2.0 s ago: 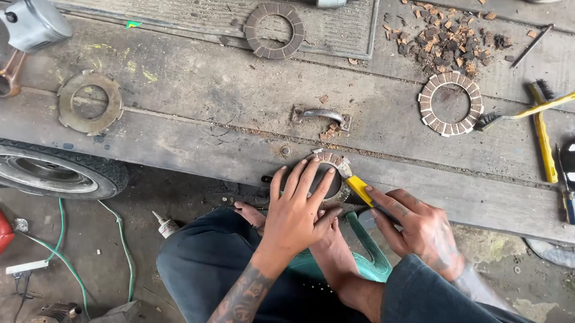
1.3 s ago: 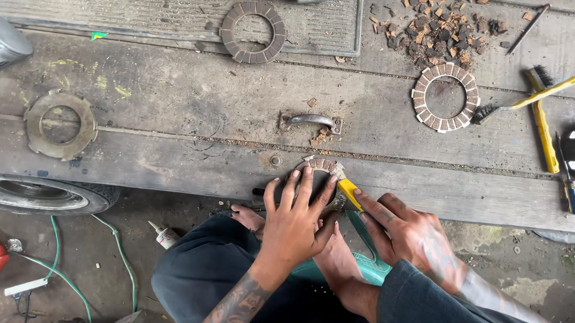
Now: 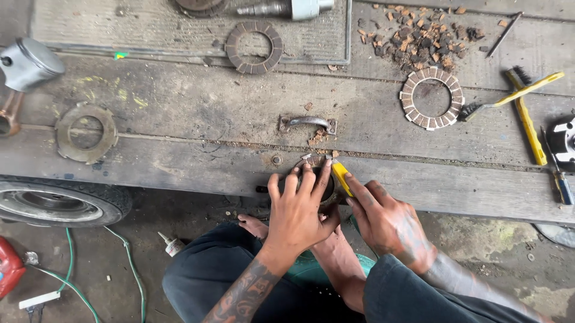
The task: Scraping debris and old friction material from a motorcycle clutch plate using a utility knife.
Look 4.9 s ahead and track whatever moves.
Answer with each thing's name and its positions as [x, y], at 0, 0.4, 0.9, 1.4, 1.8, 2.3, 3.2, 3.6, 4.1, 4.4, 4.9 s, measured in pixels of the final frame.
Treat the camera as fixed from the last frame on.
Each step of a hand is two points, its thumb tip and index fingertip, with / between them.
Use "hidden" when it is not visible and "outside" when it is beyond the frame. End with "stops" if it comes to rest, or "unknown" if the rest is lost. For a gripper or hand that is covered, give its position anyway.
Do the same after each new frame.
left hand: [337, 208]/[328, 161] [333, 209]/[334, 177] [333, 203]/[330, 173] [332, 202]/[329, 171] [332, 202]/[330, 170] [333, 203]/[330, 168] [337, 204]/[328, 164] [336, 202]/[334, 169] [336, 202]/[331, 168] [337, 204]/[329, 165] [337, 204]/[325, 171]
right hand: [351, 205]/[348, 176] [357, 214]/[351, 183] [360, 211]/[351, 184] [360, 206]/[350, 182] [362, 209]/[354, 184] [361, 208]/[353, 181] [354, 210]/[351, 177] [364, 209]/[357, 180] [360, 203]/[350, 176] [357, 206]/[351, 174] [360, 208]/[358, 177]

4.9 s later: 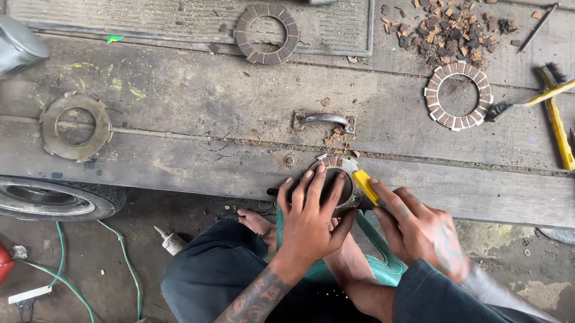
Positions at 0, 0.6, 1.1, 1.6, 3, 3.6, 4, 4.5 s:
right hand: [379, 214]/[377, 181] [375, 215]/[367, 184] [374, 214]/[366, 182] [369, 205]/[368, 171] [368, 211]/[365, 177] [373, 202]/[369, 169] [377, 211]/[368, 182] [370, 213]/[361, 184]

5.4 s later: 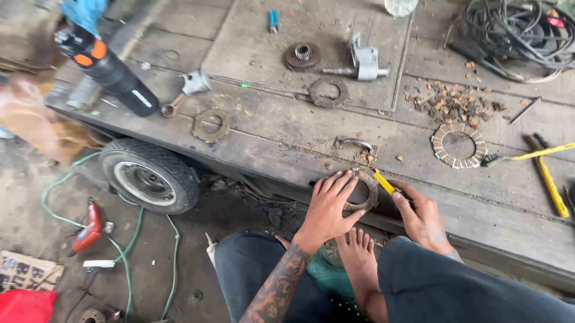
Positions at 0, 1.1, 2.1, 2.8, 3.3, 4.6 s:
yellow utility knife: [388, 188] [421, 187] [377, 190] [375, 188] [373, 184] [373, 183]
clutch plate with worn friction pads: [357, 190] [363, 188] [353, 181] stops
left hand: [363, 214]/[358, 178] [375, 213]/[357, 193] [366, 189]/[358, 171] [363, 187]/[354, 170] [361, 185]/[352, 168] [364, 191]/[350, 167]
right hand: [398, 195]/[392, 181] [429, 190]/[422, 178] [380, 202]/[376, 182] [380, 199]/[374, 179] [379, 194]/[373, 175] [375, 192]/[372, 174]

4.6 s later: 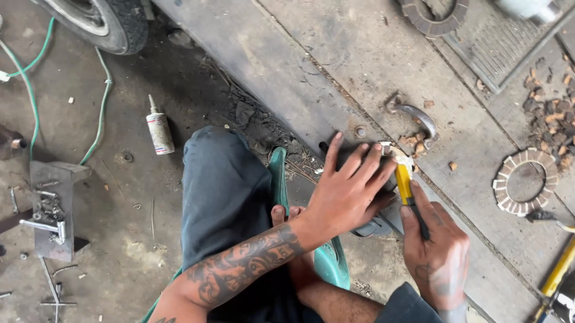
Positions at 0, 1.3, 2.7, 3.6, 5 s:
clutch plate with worn friction pads: [383, 171] [372, 177] [376, 173] stops
left hand: [387, 196]/[393, 158] [387, 209]/[387, 165] stops
right hand: [404, 211]/[414, 182] [397, 218]/[410, 193] stops

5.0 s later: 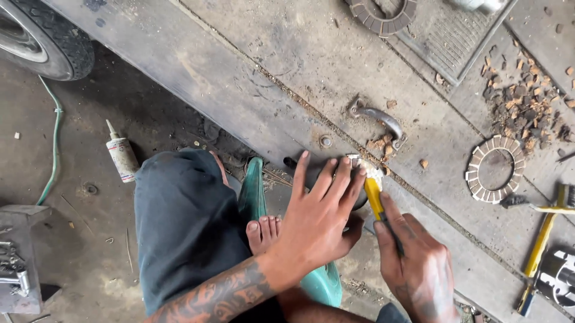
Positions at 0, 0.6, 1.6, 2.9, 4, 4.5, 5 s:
yellow utility knife: [378, 208] [381, 211] [386, 210] [384, 216] [379, 207] [395, 221] [385, 216]
clutch plate with worn friction pads: [350, 183] [350, 187] [348, 187] [350, 186] [347, 186] [354, 198] [353, 185]
left hand: [364, 221]/[362, 170] [367, 224]/[366, 170] [367, 224]/[372, 170] [358, 223]/[366, 179] [359, 221]/[367, 173] [362, 228]/[373, 187] [359, 220]/[372, 180]
right hand: [378, 227]/[386, 194] [379, 227]/[389, 194] [383, 230]/[393, 193] [387, 233]/[392, 207] [378, 225]/[385, 195] [400, 243]/[400, 206] [386, 234]/[393, 202]

